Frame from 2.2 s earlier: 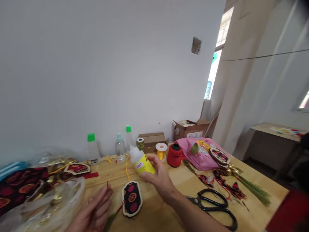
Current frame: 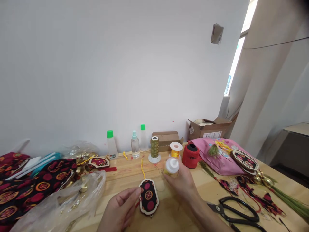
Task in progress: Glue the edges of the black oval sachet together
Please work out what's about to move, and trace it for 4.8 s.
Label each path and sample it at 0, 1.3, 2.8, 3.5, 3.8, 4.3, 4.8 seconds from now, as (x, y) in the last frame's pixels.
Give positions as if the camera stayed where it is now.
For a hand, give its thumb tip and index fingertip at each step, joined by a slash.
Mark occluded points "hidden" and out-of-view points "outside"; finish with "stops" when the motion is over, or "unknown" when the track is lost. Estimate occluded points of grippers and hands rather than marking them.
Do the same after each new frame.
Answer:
red cord with green tassel: (141, 195) (146, 193) (148, 188) (146, 194) (147, 195) stops
left hand: (144, 188)/(145, 193) (150, 193)/(149, 192) (149, 192)/(152, 190) (148, 194)/(150, 191) (149, 195)/(151, 193) (151, 195)/(153, 196) (151, 196)/(154, 199)
right hand: (166, 174)/(167, 164) (149, 190)/(145, 192) (151, 183)/(147, 191) (150, 192)/(145, 198) (150, 192)/(145, 200) (150, 193)/(146, 200) (151, 194)/(149, 202)

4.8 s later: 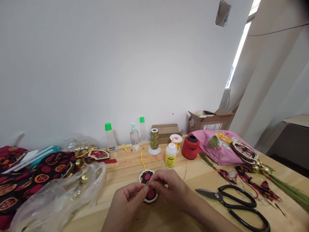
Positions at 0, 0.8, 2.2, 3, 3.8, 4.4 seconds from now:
white glue bottle with yellow label: (170, 155) (170, 155) (159, 157) (160, 157) (153, 156) (152, 154)
red cord with green tassel: (148, 186) (147, 185) (138, 191) (135, 196) stops
left hand: (151, 186)/(154, 188) (150, 184)/(153, 192) (137, 177)/(141, 182) (140, 179)/(142, 184) (140, 179)/(141, 186) (140, 177)/(138, 188)
right hand: (151, 184)/(149, 191) (150, 183)/(148, 189) (158, 159)/(147, 161) (153, 164)/(148, 164) (144, 166)/(144, 167) (142, 166)/(145, 167)

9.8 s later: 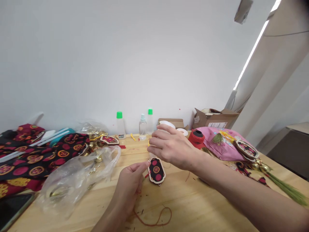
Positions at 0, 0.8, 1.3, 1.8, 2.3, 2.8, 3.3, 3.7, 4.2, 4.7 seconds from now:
white glue bottle with yellow label: (162, 136) (164, 133) (162, 135) (161, 135) (161, 135) (162, 135) (165, 134) (165, 133) (169, 136) (178, 141)
right hand: (151, 146)/(156, 150) (155, 143)/(159, 147) (150, 147)/(157, 149) (151, 146)/(157, 149) (151, 146)/(157, 150) (152, 146)/(158, 150) (154, 146)/(159, 149) (154, 144)/(160, 148) (171, 138)/(166, 132) (174, 139)/(178, 130)

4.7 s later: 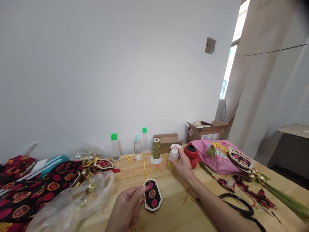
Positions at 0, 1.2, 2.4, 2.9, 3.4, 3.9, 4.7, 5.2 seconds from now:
red cord with green tassel: (142, 201) (151, 189) (147, 190) (149, 187) (148, 188) (150, 189) (149, 193) (144, 203)
left hand: (146, 185)/(149, 194) (154, 191)/(157, 196) (147, 185)/(147, 181) (147, 185)/(149, 182) unknown
right hand: (169, 158)/(172, 147) (156, 184)/(155, 189) (154, 182)/(141, 185) (153, 185)/(152, 202) (155, 186)/(153, 201) (152, 189)/(151, 205) (150, 190)/(148, 202) (175, 166)/(173, 172)

